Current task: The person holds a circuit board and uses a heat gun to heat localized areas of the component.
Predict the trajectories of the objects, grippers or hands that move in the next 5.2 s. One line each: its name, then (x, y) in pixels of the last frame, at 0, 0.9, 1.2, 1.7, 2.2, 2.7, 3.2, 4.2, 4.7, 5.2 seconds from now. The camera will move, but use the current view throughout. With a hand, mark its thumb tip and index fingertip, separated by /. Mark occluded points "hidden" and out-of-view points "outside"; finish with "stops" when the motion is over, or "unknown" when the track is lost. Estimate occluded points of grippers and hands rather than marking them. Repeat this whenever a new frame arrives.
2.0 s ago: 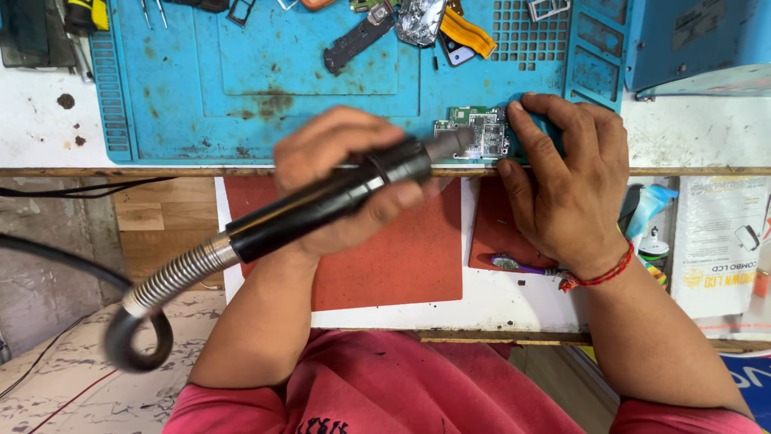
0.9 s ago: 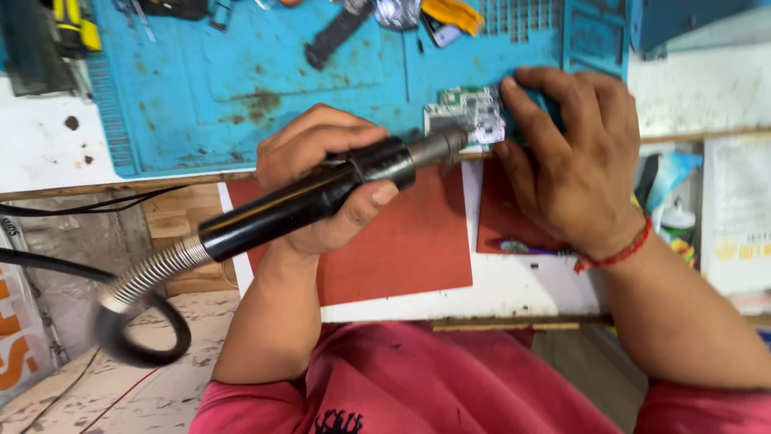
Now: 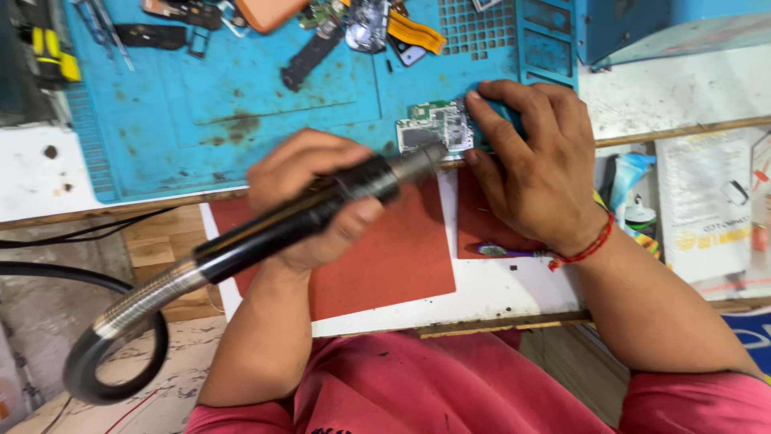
black hot air gun with hose: (296, 219) (288, 201) (296, 207) (289, 206) (282, 206) (290, 163) (259, 104) (293, 99) (308, 116) (292, 103)
small green and silver circuit board: (436, 128) (437, 133) (438, 134) (446, 131) (450, 137) (461, 115) (460, 114) (457, 103) stops
left hand: (382, 207)/(363, 152) (372, 190)/(347, 138) (380, 189)/(358, 142) (369, 187)/(354, 146) (361, 188)/(351, 152) (379, 143)/(373, 117) (338, 74)/(354, 60) (376, 70)/(373, 66) (392, 93)/(389, 70) (380, 76)/(373, 61)
right hand: (473, 151)/(471, 95) (474, 151)/(469, 101) (474, 152)/(469, 102) (450, 163)/(461, 97) (470, 165)/(472, 103) (487, 147)/(480, 78) (482, 137)/(484, 81) (487, 128)/(484, 69) stops

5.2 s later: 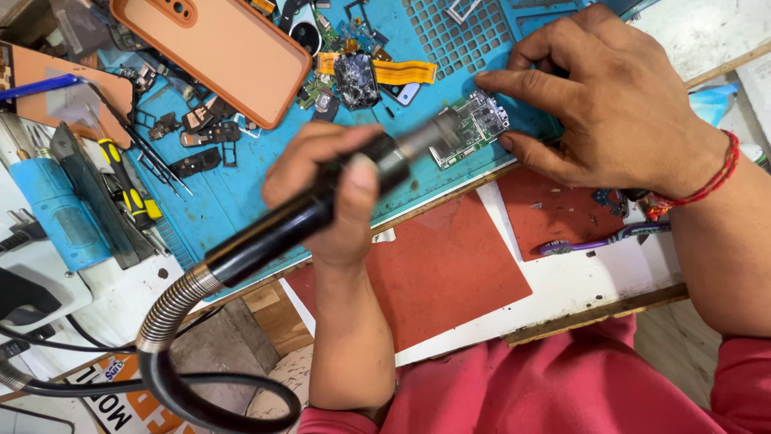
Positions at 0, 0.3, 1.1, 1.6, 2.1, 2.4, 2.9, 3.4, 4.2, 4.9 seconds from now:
black hot air gun with hose: (306, 211) (313, 222) (318, 220) (311, 215) (311, 205) (316, 204) (324, 208) (336, 208) (329, 215) (325, 221)
left hand: (373, 159)/(368, 134) (374, 175)/(369, 141) (391, 176)/(377, 141) (385, 166)/(372, 136) (382, 168)/(370, 134) (385, 169)/(375, 135) (393, 165)/(385, 137) (410, 170)/(394, 141) (402, 176)/(390, 140) (399, 184)/(389, 146)

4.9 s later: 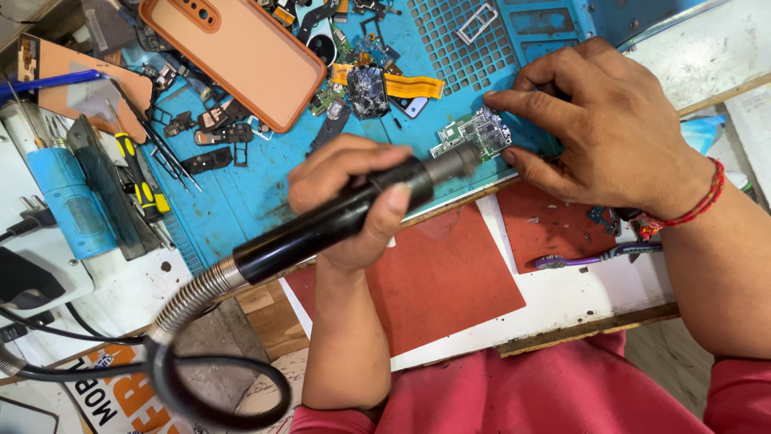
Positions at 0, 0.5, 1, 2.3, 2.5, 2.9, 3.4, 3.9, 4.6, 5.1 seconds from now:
black hot air gun with hose: (334, 219) (326, 213) (330, 200) (330, 205) (352, 227) (333, 204) (324, 199) (338, 209) (339, 219) (334, 220)
left hand: (407, 188)/(398, 152) (401, 172)/(387, 141) (403, 164)/(390, 133) (401, 173)/(391, 143) (428, 206)/(418, 173) (401, 160)/(387, 135) (397, 161)/(391, 140) (416, 181)/(409, 150) (418, 196)/(409, 158) (413, 190)/(406, 152)

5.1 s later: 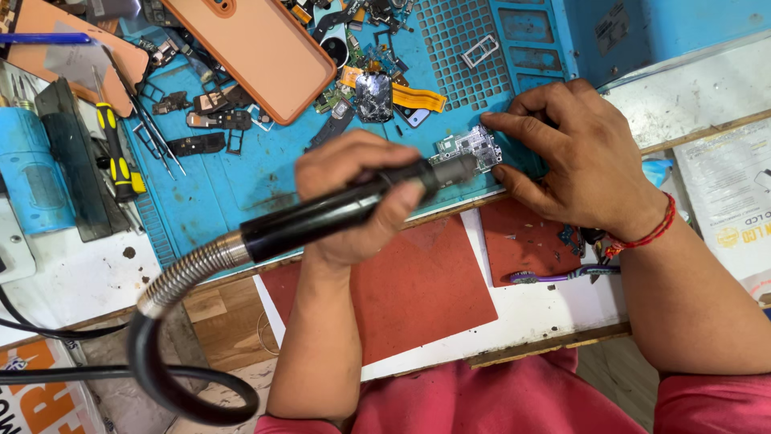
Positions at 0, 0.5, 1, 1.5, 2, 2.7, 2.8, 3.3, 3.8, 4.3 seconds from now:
left hand: (421, 188)/(412, 155) (414, 183)/(406, 150) (409, 174)/(398, 146) (412, 170)/(401, 148) (411, 168)/(401, 137) (424, 197)/(413, 160) (428, 189)/(416, 155) (425, 191)/(414, 160) (413, 180)/(404, 150) (411, 179)/(399, 157)

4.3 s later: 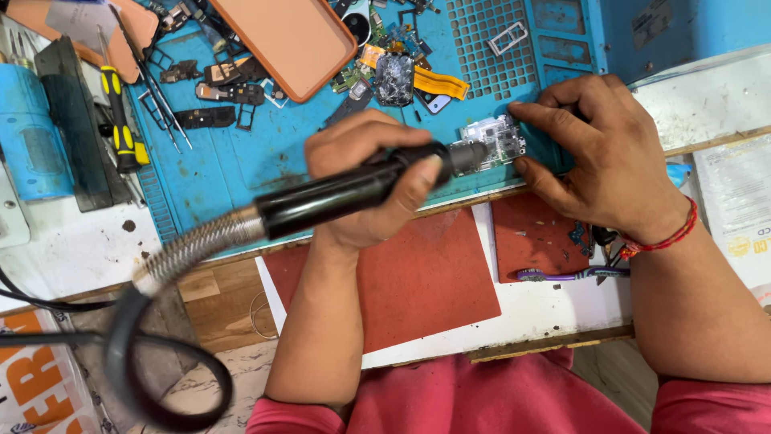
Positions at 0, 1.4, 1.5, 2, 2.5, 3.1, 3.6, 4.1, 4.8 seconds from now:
black hot air gun with hose: (354, 190) (348, 186) (341, 169) (358, 182) (352, 200) (324, 189) (306, 188) (325, 173) (349, 196)
left hand: (437, 165)/(424, 142) (427, 164)/(419, 136) (425, 142)/(413, 120) (443, 157)/(428, 129) (434, 175)/(418, 142) (405, 166)/(396, 140) (388, 150)/(380, 124) (409, 142)/(397, 123) (434, 173)/(416, 140)

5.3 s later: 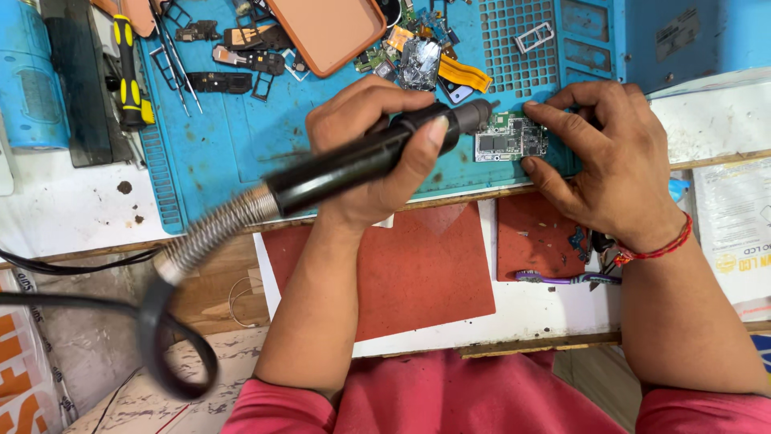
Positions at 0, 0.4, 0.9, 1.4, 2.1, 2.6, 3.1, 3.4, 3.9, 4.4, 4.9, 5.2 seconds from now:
black hot air gun with hose: (360, 160) (369, 180) (365, 162) (370, 161) (391, 176) (379, 164) (382, 157) (376, 162) (379, 165) (379, 165) (364, 170) (369, 169)
left hand: (448, 139)/(432, 114) (452, 177)/(448, 143) (454, 137)/(437, 109) (460, 143)/(444, 111) (471, 158)/(458, 120) (471, 147)/(452, 114) (472, 140)/(454, 105) (467, 146)/(454, 113) (471, 147)/(458, 113) (465, 145)/(448, 112) (449, 163)/(440, 137) (455, 152)/(448, 121)

